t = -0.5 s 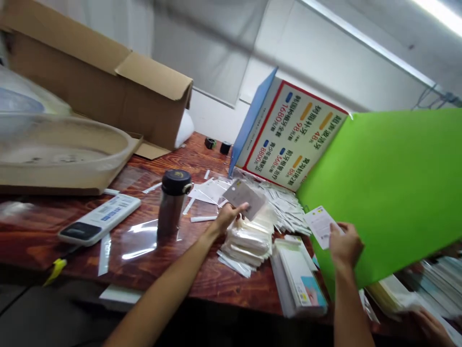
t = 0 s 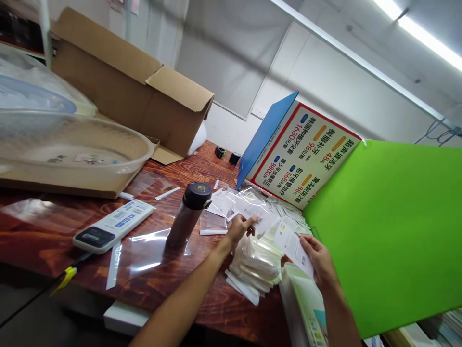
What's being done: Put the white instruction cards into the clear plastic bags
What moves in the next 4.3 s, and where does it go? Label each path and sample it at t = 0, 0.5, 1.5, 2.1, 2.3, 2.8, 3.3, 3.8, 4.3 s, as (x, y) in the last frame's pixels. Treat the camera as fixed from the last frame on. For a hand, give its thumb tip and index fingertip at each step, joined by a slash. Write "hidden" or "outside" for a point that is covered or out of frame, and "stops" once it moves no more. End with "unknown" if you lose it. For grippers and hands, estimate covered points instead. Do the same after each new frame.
white instruction card: (260, 218) (261, 219) (260, 220) (262, 221) (259, 218) (259, 217) (269, 215) (295, 219) hidden
white instruction card: (293, 246) (280, 259) (266, 251) (268, 253) (267, 253) (271, 254) (281, 249) (298, 231) (276, 246)
clear plastic bag: (255, 214) (255, 212) (254, 214) (257, 215) (256, 214) (259, 215) (268, 211) (294, 218) hidden
left hand: (260, 217)/(255, 228) (263, 221)/(259, 226) (265, 223)/(260, 225) (266, 223)/(261, 223) (265, 223)/(260, 224) (269, 223)/(261, 216) (263, 220)/(257, 226) (259, 221)/(255, 220) (251, 218)/(249, 216)
right hand: (299, 238)/(299, 239) (274, 235)/(274, 214) (270, 229)/(265, 211) (272, 231)/(265, 214) (271, 233)/(265, 215) (279, 225)/(269, 224) (282, 225)/(275, 227) (305, 222)/(300, 226) (277, 229)/(276, 221)

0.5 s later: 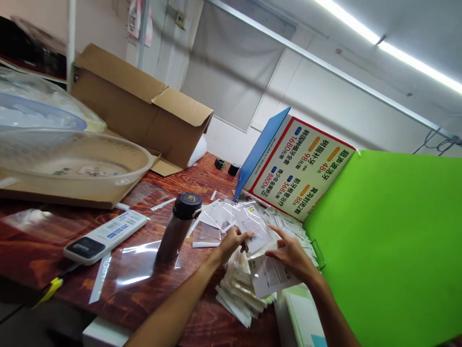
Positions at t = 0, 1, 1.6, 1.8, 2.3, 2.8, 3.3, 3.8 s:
white instruction card: (253, 230) (253, 232) (255, 233) (252, 230) (252, 228) (262, 226) (292, 231) hidden
white instruction card: (273, 274) (259, 265) (261, 267) (259, 268) (264, 269) (274, 263) (295, 244) (271, 260)
clear plastic bag: (248, 224) (247, 226) (250, 227) (249, 226) (251, 226) (261, 223) (291, 230) hidden
left hand: (255, 233)/(252, 239) (258, 234)/(253, 237) (258, 234)/(254, 235) (258, 235)/(254, 236) (261, 235)/(255, 228) (256, 231)/(251, 239) (252, 233)/(249, 232) (245, 230)/(244, 228)
right hand: (266, 248)/(268, 226) (263, 242)/(259, 223) (265, 244)/(259, 226) (263, 245)/(259, 227) (272, 237)/(263, 236) (275, 236)/(269, 239) (302, 234)/(298, 239) (272, 242)/(272, 233)

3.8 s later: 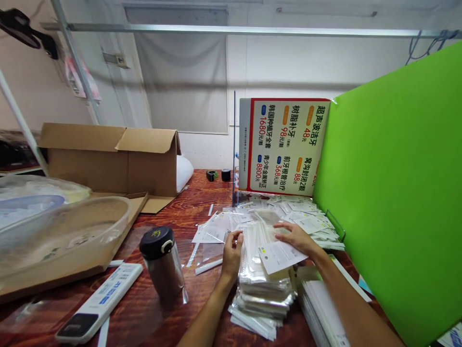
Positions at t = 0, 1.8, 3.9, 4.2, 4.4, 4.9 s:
white instruction card: (281, 255) (263, 223) hidden (270, 239) (267, 244) (269, 243)

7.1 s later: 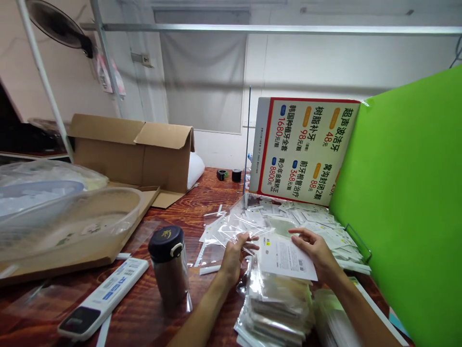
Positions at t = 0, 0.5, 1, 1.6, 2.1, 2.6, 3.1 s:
white instruction card: (287, 257) (283, 252) (267, 253) (262, 235) (303, 234) hidden hidden
clear plastic bag: (241, 227) (242, 232) (255, 237) (260, 232) (301, 232) hidden hidden
left hand: (251, 232)/(252, 238) (259, 239)/(258, 245) unknown
right hand: (291, 236)/(288, 232) (290, 234)/(289, 235) (283, 259)/(274, 238) (269, 253)/(267, 237) (314, 232)/(311, 225) (361, 262)/(372, 273) (377, 266)/(382, 282)

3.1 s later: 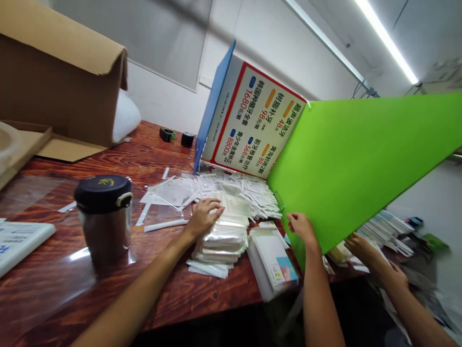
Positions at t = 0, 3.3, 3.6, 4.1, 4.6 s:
thin stack of printed cards: hidden (344, 302) (276, 248) (275, 253) (273, 252)
left hand: (223, 211)/(223, 213) (217, 205)/(212, 198) (213, 206)/(213, 202) (225, 219)/(231, 210) (226, 206)/(230, 205)
right hand: (286, 216)/(286, 225) (326, 287)/(334, 270) (282, 238)/(283, 229) (283, 247)/(285, 249) (279, 244)/(282, 248)

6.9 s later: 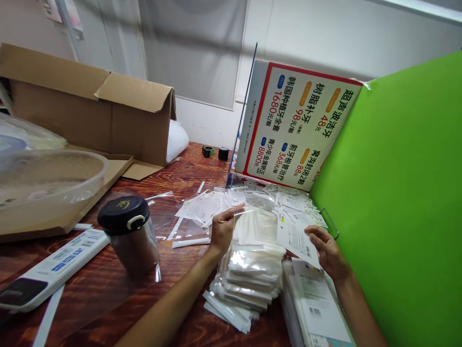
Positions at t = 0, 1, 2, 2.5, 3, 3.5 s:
white instruction card: (297, 238) (295, 264) (299, 257) (292, 279) (292, 284) (284, 266)
clear plastic bag: (245, 220) (246, 230) (244, 229) (236, 247) (240, 254) (241, 244)
left hand: (243, 213)/(245, 208) (247, 212)/(243, 206) (240, 217)/(233, 207) (230, 213)/(223, 229) (234, 213)/(229, 236) (239, 217)/(232, 232)
right hand: (310, 236)/(307, 234) (313, 253)/(304, 246) (307, 245)/(306, 241) (308, 257)/(300, 251) (298, 260)/(295, 256) (294, 245)/(294, 245)

